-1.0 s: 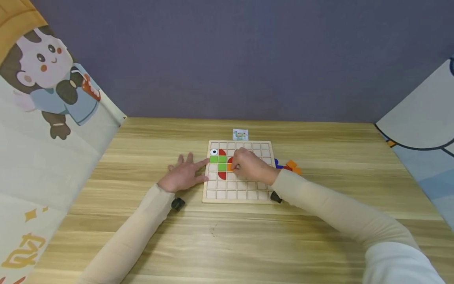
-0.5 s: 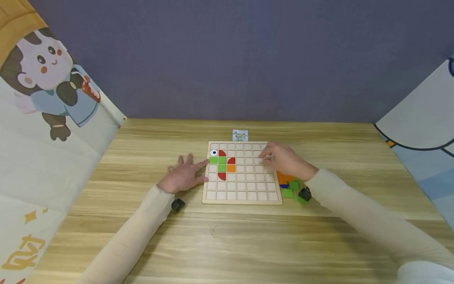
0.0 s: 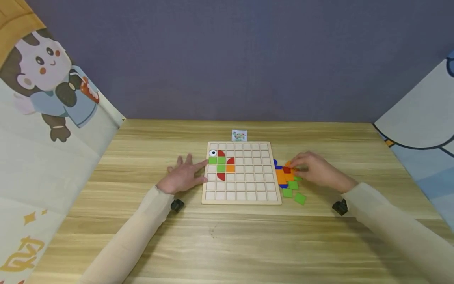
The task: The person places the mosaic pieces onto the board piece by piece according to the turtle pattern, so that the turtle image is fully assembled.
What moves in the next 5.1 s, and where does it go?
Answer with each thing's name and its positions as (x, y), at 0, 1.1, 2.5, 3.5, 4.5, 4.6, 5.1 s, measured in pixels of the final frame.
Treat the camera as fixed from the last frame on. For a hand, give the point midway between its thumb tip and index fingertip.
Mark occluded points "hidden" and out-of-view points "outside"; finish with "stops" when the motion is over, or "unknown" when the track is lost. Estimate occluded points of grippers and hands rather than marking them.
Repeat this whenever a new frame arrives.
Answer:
orange square tile: (295, 171) (253, 172) (230, 176) stops
green square tile: (298, 177) hidden hidden (298, 174) (239, 160) stops
right hand: (294, 173) (257, 177) (255, 165) (304, 178) (243, 165) (242, 164) (252, 160)

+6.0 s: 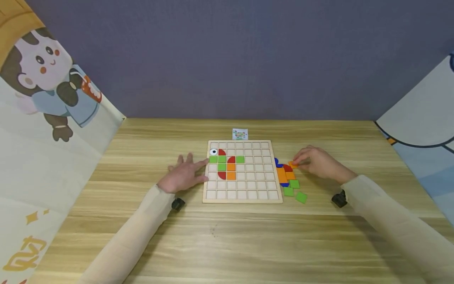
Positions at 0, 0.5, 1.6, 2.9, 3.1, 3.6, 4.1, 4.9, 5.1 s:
orange square tile: (293, 164) (279, 160) (240, 167) stops
green square tile: (294, 184) (294, 184) hidden (294, 188) (295, 187) (263, 180) (239, 179) (241, 175) (241, 175)
right hand: (299, 168) (283, 164) (243, 172) (301, 194) (302, 194) (268, 186) (243, 183) (261, 171) (279, 167)

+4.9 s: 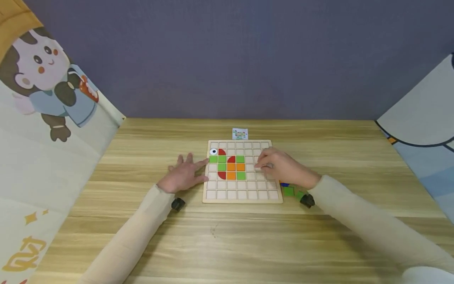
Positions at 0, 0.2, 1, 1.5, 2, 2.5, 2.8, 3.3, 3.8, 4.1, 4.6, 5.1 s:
orange square tile: (289, 178) (289, 178) (294, 179) (270, 166) (251, 160) stops
green square tile: (289, 192) (289, 192) (289, 192) (289, 192) (289, 192) (289, 192) (289, 192) (289, 192) (289, 192) (289, 194) (288, 184) (253, 168)
right hand: (261, 171) (280, 167) (301, 184) (274, 171) (254, 163) (253, 163) (263, 161) (289, 178) (296, 200) (292, 200) (290, 188) (256, 172)

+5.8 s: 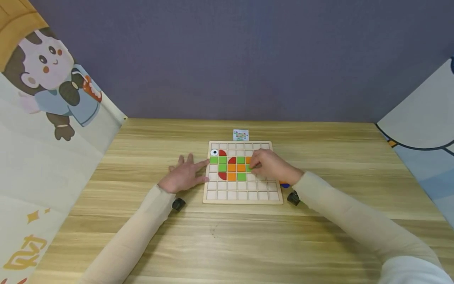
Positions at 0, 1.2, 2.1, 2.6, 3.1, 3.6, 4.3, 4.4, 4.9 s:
orange square tile: hidden (285, 167) (261, 173) (251, 176) stops
red quarter-circle tile: (291, 168) (291, 168) (291, 168) (291, 168) (291, 168) (288, 165) (285, 162) (279, 161) (259, 159)
right hand: (253, 172) (291, 170) (265, 178) (255, 181) (257, 179) (287, 164) (285, 166) (279, 165) (259, 163)

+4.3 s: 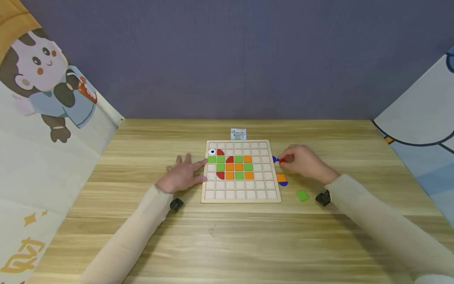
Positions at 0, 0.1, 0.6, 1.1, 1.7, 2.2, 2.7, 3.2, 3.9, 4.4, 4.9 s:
red quarter-circle tile: (282, 160) (277, 160) (257, 158) stops
orange square tile: (281, 177) (281, 177) (281, 177) (281, 177) (281, 177) (281, 177) (281, 177) (285, 173) (259, 166) stops
right hand: (283, 164) (276, 164) (257, 162) (259, 160) (281, 162) (283, 175) (287, 178) (289, 177) (263, 172) (262, 172) (266, 171)

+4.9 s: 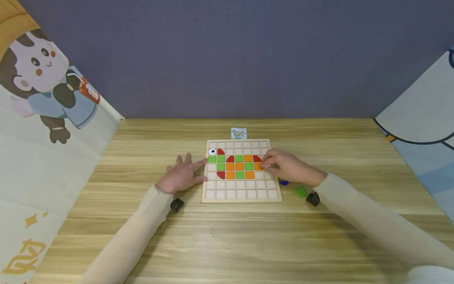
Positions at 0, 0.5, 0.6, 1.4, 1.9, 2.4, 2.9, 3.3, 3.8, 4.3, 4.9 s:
green square tile: (301, 192) (301, 192) (301, 193) (283, 186) (261, 176) stops
blue semicircle tile: (280, 157) (280, 157) (280, 157) (280, 157) (280, 157) (280, 157) (281, 158) (281, 159) (282, 159) (280, 161) (268, 164)
right hand: (266, 171) (302, 195) (305, 200) (288, 190) (266, 182) (263, 181) (278, 165) (285, 160) (285, 161) (281, 159) (270, 164)

